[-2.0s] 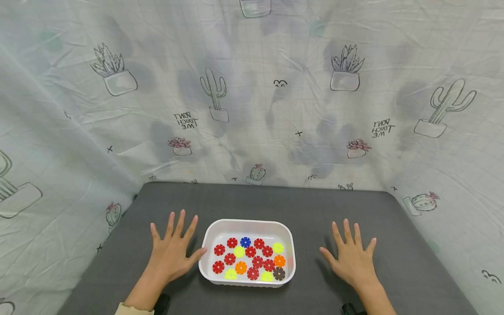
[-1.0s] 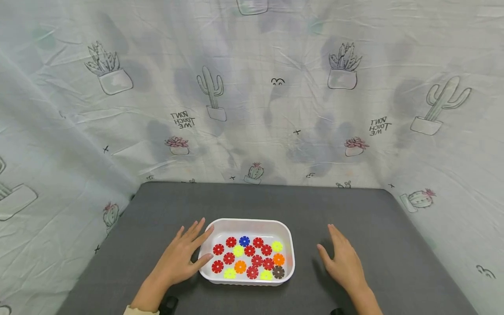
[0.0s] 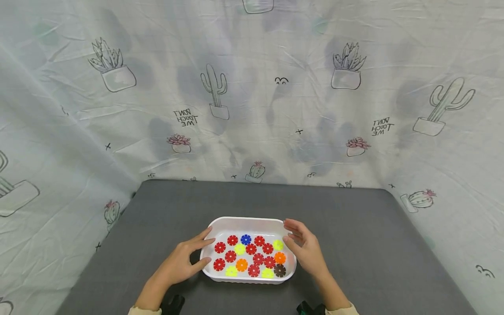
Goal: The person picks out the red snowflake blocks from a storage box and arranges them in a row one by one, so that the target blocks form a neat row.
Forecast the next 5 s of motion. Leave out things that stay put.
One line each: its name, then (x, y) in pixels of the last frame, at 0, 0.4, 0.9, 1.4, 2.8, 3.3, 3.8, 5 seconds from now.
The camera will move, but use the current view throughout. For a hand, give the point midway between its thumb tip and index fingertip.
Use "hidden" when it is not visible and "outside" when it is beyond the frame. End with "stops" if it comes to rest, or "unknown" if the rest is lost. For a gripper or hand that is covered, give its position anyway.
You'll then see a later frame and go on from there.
red snowflake block: (259, 241) (259, 241) (259, 241) (259, 241) (260, 241) (260, 241) (260, 236) (258, 229)
right hand: (282, 231) (261, 228) (254, 231) (255, 237) (256, 242) (255, 243) (253, 239) (256, 230)

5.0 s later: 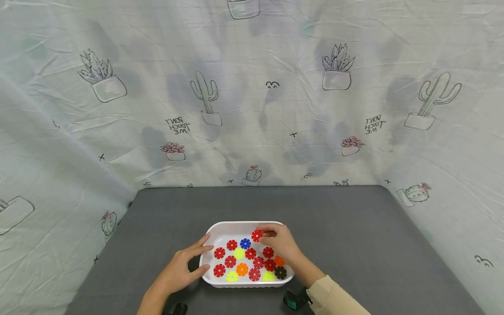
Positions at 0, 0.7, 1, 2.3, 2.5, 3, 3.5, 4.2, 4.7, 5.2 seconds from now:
red snowflake block: (257, 235) (296, 218) (305, 218) stops
right hand: (255, 235) (296, 219) (305, 219) (311, 216) (307, 216) (289, 222) (269, 229) (256, 238) (259, 248) (262, 250)

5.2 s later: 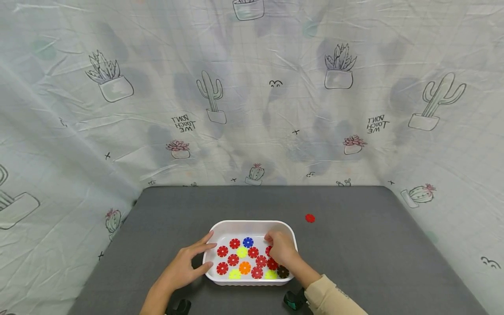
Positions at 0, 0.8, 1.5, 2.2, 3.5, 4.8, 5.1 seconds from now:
red snowflake block: (269, 251) (269, 250) (267, 247) (264, 242) (287, 222) (322, 217) (322, 217)
right hand: (265, 249) (264, 252) (260, 254) (257, 245) (284, 224) (321, 218) (321, 218)

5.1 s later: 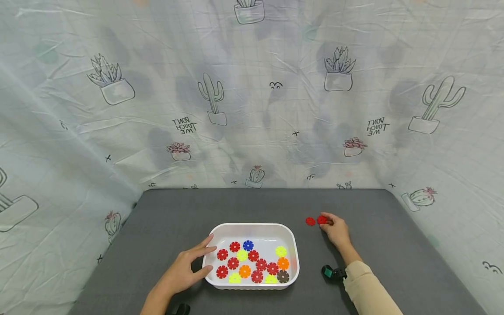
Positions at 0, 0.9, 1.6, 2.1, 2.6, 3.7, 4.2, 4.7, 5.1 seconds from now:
right hand: (321, 220) (321, 219) (299, 226) (275, 230) (252, 232) (250, 254) (248, 256) stops

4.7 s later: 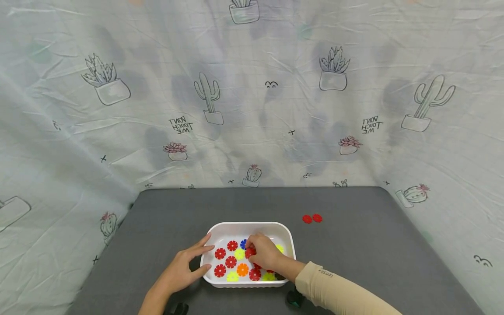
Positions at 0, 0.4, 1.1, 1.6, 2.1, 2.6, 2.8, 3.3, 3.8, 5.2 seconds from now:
red snowflake block: (250, 253) (250, 251) (245, 245) (248, 236) (270, 221) (305, 210) (316, 212) (328, 215) stops
right hand: (243, 258) (243, 256) (242, 247) (245, 238) (269, 222) (305, 212) (315, 214) (329, 217) (329, 218) (305, 225)

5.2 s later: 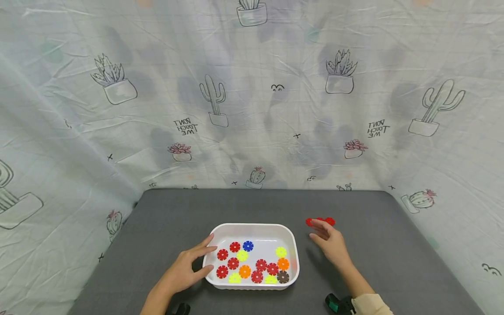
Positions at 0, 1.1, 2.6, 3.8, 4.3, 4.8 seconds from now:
red snowflake block: (261, 264) (261, 264) (261, 266) (256, 260) (255, 249) (277, 232)
right hand: (309, 229) (256, 245) (257, 272) (253, 262) (253, 250) (277, 233)

